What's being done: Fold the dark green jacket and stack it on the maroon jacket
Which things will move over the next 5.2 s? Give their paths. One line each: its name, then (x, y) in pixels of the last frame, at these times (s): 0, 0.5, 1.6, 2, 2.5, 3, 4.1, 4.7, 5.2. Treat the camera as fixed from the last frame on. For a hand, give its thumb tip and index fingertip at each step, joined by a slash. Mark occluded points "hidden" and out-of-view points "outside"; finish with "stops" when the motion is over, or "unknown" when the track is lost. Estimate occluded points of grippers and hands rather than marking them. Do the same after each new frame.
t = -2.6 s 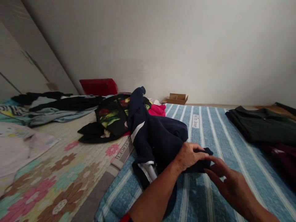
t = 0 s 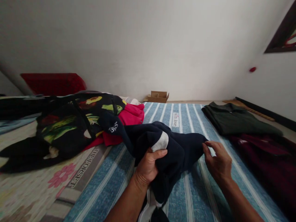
navy blue jacket with white stripe and lettering: (166, 154) (163, 152) (164, 151) (164, 152) (162, 151) (162, 154) (165, 164) (162, 164) (161, 160)
left hand: (166, 153)/(165, 143) (176, 157)/(173, 146) (180, 160)/(176, 148) (181, 162)/(177, 151) (177, 158)/(174, 145) (175, 155)/(173, 144) (166, 147)/(164, 138) (167, 170)/(167, 164) (117, 140)/(113, 143)
right hand: (204, 146)/(204, 144) (192, 158)/(189, 152) (192, 155)/(189, 155) (193, 154)/(189, 158) outside outside (184, 189)/(181, 195) (176, 179)/(168, 171) (174, 170)/(167, 165)

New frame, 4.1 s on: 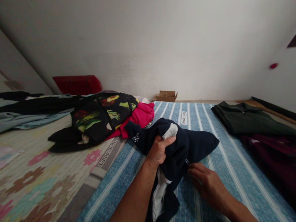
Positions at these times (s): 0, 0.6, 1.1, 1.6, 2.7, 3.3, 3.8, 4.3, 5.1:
navy blue jacket with white stripe and lettering: (175, 151) (172, 151) (170, 151) (171, 152) (175, 145) (179, 147) (181, 149) stops
left hand: (176, 137)/(174, 130) (177, 156)/(176, 152) (132, 132)/(128, 135) (146, 133)/(140, 131) (157, 125)/(159, 122) (177, 134)/(178, 130) (186, 142)/(182, 131) (186, 144)/(191, 140) (187, 146)/(188, 143)
right hand: (192, 175)/(188, 180) (185, 164)/(178, 156) (182, 160)/(176, 155) (183, 160)/(175, 155) (175, 157)/(171, 158) (190, 144)/(187, 136) (192, 142)/(191, 147) stops

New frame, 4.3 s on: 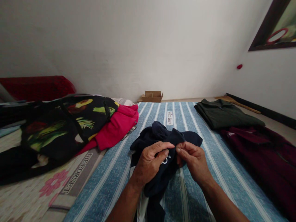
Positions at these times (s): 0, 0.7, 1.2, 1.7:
right hand: (177, 148)/(176, 154) (175, 149)/(174, 154) (174, 155)/(170, 153) (174, 154)/(172, 156)

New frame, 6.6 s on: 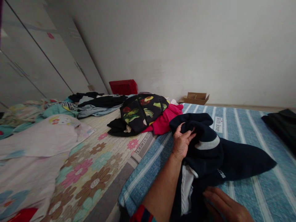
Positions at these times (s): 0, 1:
navy blue jacket with white stripe and lettering: (212, 159) (206, 156)
left hand: (192, 131)/(186, 123) (184, 127)/(171, 118)
right hand: (212, 204)/(202, 195) (209, 198)/(191, 185)

